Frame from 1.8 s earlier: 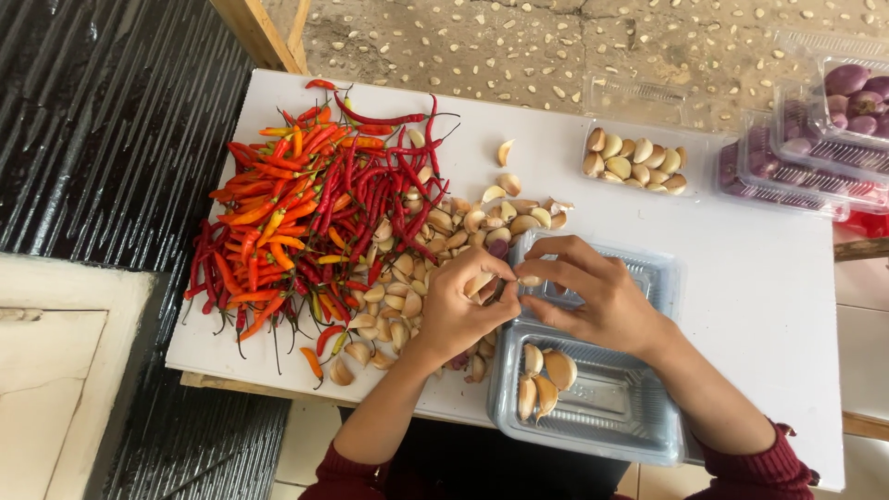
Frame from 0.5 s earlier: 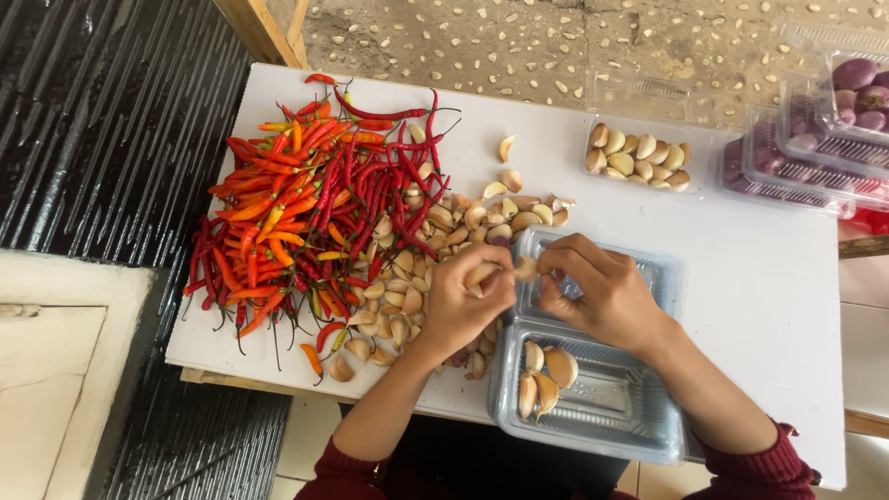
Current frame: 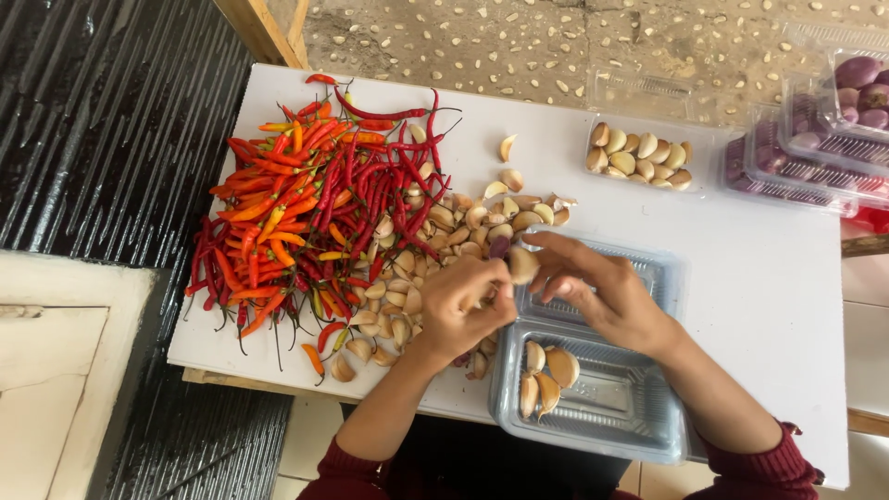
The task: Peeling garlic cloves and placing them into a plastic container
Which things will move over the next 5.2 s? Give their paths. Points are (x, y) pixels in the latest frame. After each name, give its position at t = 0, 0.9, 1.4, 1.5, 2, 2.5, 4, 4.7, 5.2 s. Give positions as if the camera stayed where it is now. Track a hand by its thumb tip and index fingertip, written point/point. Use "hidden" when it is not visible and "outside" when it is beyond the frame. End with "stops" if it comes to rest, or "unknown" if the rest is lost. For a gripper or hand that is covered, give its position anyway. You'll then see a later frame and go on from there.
cream garlic clove: (480, 277) (480, 282) (473, 278) (472, 276) (476, 274) (486, 276) (518, 264) stops
left hand: (507, 282)/(507, 282) (521, 270)/(519, 262) (516, 262)/(517, 256) (519, 260)/(517, 254) (515, 275)/(513, 268) (525, 275)/(526, 259) (514, 258)/(531, 271) (518, 262)/(530, 268) (526, 266)/(539, 276)
right hand: (558, 282)/(533, 240) (544, 271)/(529, 239) (539, 274)/(529, 245) (538, 273)/(528, 246) (529, 276)/(515, 259) (536, 275)/(525, 255) (536, 270)/(535, 264) stops

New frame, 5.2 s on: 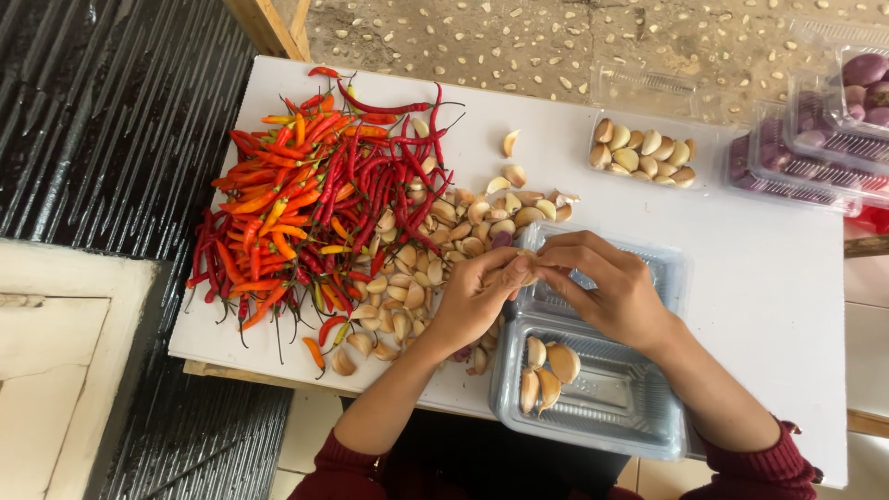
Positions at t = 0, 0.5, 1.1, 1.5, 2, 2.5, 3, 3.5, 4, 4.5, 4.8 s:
tan garlic clove: hidden hidden hidden (551, 282) (563, 275) (573, 268) (570, 271) (564, 274) (565, 276) (567, 276) (582, 272)
cream garlic clove: (525, 262) (533, 268) (501, 261) (503, 276) (512, 280) (518, 250) (525, 253) (520, 256) (520, 256) (516, 259) (523, 252)
left hand: (529, 261)/(542, 272) (532, 262)/(543, 264) (498, 282)/(530, 224) (505, 264)/(546, 249) (495, 251)/(550, 273) (524, 257)/(526, 238) (527, 263)/(527, 229) (525, 265)/(526, 240) (525, 264)/(527, 241) (515, 259)/(513, 242) (520, 264)/(503, 257)
right hand: (536, 265)/(536, 261) (532, 282)/(531, 250) (550, 263)/(536, 247) (528, 283)/(513, 254) (518, 284)/(503, 253) (547, 261)/(538, 246) (548, 269)/(544, 249) (539, 272)/(535, 253) (538, 271)/(532, 257) (539, 271)/(532, 252) (551, 258)/(549, 247)

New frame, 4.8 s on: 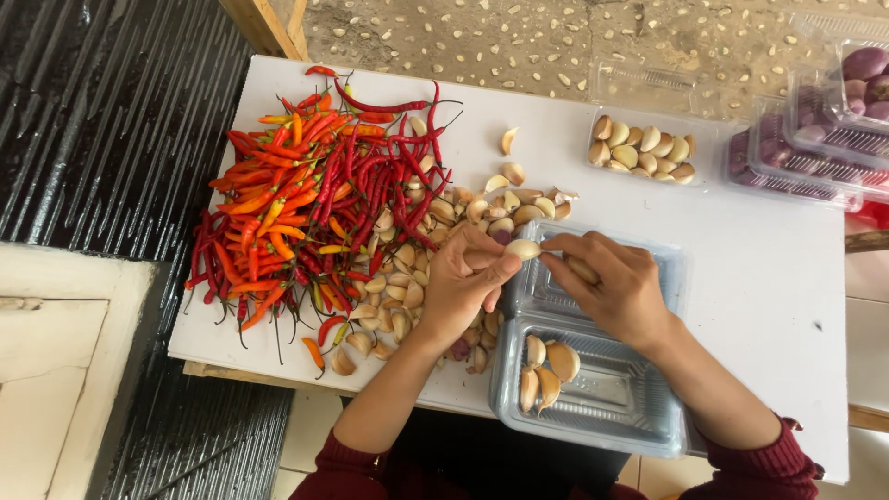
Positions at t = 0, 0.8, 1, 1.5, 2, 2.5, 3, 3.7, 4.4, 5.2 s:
tan garlic clove: (581, 269) (580, 267) (583, 266) (577, 266) (572, 271) hidden hidden (575, 269) (563, 278) hidden
cream garlic clove: (522, 250) (524, 252) (528, 253) (529, 266) (526, 271) (525, 277) hidden hidden (502, 272) (511, 277)
left hand: (519, 262)/(502, 255) (520, 259)/(517, 242) (534, 269)/(524, 244) (535, 280)/(523, 260) (541, 278)/(540, 258) (536, 273)/(540, 261) (528, 287)/(528, 274) (515, 273)/(531, 264) (526, 268)/(533, 266) (533, 280)/(535, 272)
right hand: (550, 256)/(548, 244) (552, 250)/(550, 246) (555, 248)/(552, 243) (548, 249)/(540, 248) (551, 255)/(541, 251) (549, 266)/(536, 268) (544, 280)/(533, 283) (547, 258)/(533, 245) (535, 274)/(525, 258) (547, 272)/(540, 271)

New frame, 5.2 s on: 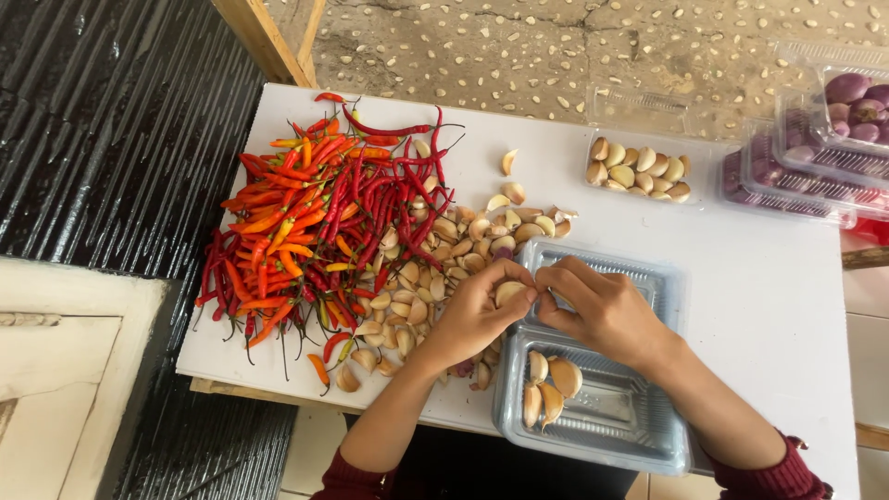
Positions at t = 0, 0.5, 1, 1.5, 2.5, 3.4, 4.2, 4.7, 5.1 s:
tan garlic clove: hidden hidden (565, 311) (578, 288) (574, 307) (574, 295) (574, 295) (606, 334) (597, 356)
cream garlic clove: (510, 293) (513, 300) (509, 302) (509, 289) (535, 292) (539, 275) (533, 277) (571, 318) hidden
pale garlic clove: hidden hidden hidden hidden (486, 284) (482, 286) (485, 287) (495, 305) (495, 304)
left hand: (531, 296)/(534, 288) (534, 307)/(540, 293) (537, 320)/(543, 302) (516, 291)/(543, 276) (511, 277)/(511, 284) (522, 286)/(520, 276) (519, 286)/(521, 250) (527, 306)/(537, 278) (522, 306)/(545, 282)
right hand: (544, 289)/(538, 287) (545, 295)/(542, 303) (546, 304)/(540, 310) (552, 283)/(541, 271) (538, 310)/(537, 278) (541, 297)/(545, 274) (536, 294)/(534, 257) (565, 326)/(539, 299) (608, 391)/(600, 375)

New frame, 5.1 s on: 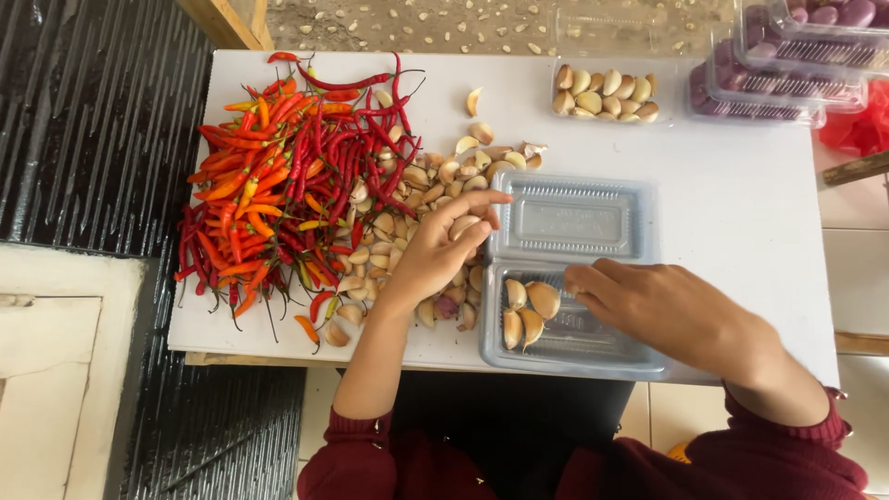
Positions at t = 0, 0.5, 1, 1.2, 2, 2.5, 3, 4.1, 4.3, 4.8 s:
tan garlic clove: (570, 267) (567, 295) (572, 296) (573, 293) (570, 294) (571, 295) hidden (583, 303) (580, 302) (572, 301)
pale garlic clove: (464, 228) (477, 266) (536, 332) (555, 351) (554, 336) (561, 340) (573, 342) (556, 329) stops
left hand: (490, 226)/(512, 200) (478, 274)/(499, 252) (555, 345)/(572, 319) (569, 365)/(578, 348) (554, 335)/(575, 325) (564, 352)/(568, 330) (562, 340)/(561, 328) (558, 339)/(551, 333) (559, 348)/(555, 302) (557, 348)/(555, 301)
right hand: (586, 302)/(577, 289) (611, 327)/(575, 315) (633, 323)/(578, 323) (597, 326)/(592, 321) (574, 343)/(571, 320) (584, 337)/(574, 333) (589, 332)/(575, 308) (607, 320)/(588, 298) (580, 318)/(572, 307) (579, 318)/(567, 300)

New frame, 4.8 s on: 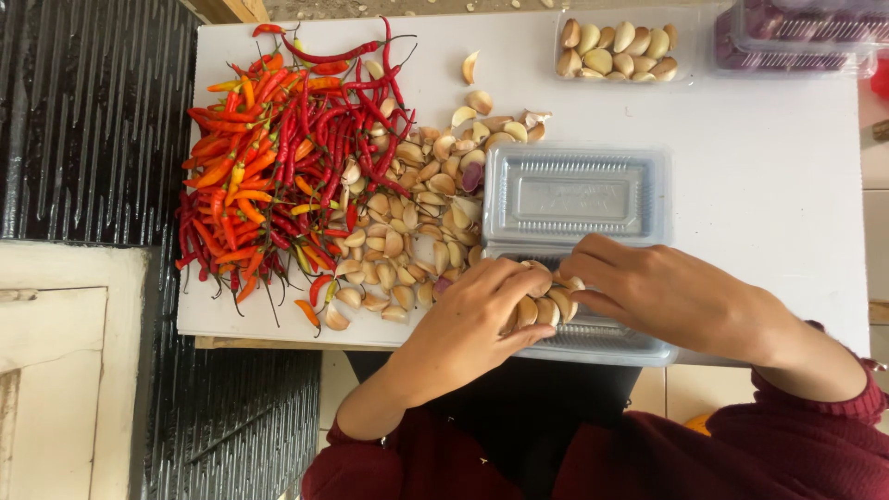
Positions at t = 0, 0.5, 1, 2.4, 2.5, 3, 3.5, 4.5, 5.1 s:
small papery garlic clove: hidden hidden hidden (511, 193) (524, 205) (537, 195) (532, 200) (532, 193) (538, 195)
brownish garlic clove: hidden hidden hidden (564, 182) (576, 196) (590, 205) stops
left hand: (550, 334)/(547, 285) (523, 317)/(525, 292) (422, 198)/(426, 163) (444, 161)/(428, 172) (477, 162)/(466, 172) (487, 172)/(509, 179) (502, 196)/(505, 183) (505, 199)/(507, 187) (510, 208)/(517, 198)
right hand: (574, 301)/(562, 282) (576, 300)/(569, 269) (521, 253)/(517, 232) (523, 212)/(506, 187) (535, 225)/(521, 202) (550, 211)/(533, 182) (546, 209)/(527, 183) (541, 209)/(547, 197) (550, 209)/(539, 183)

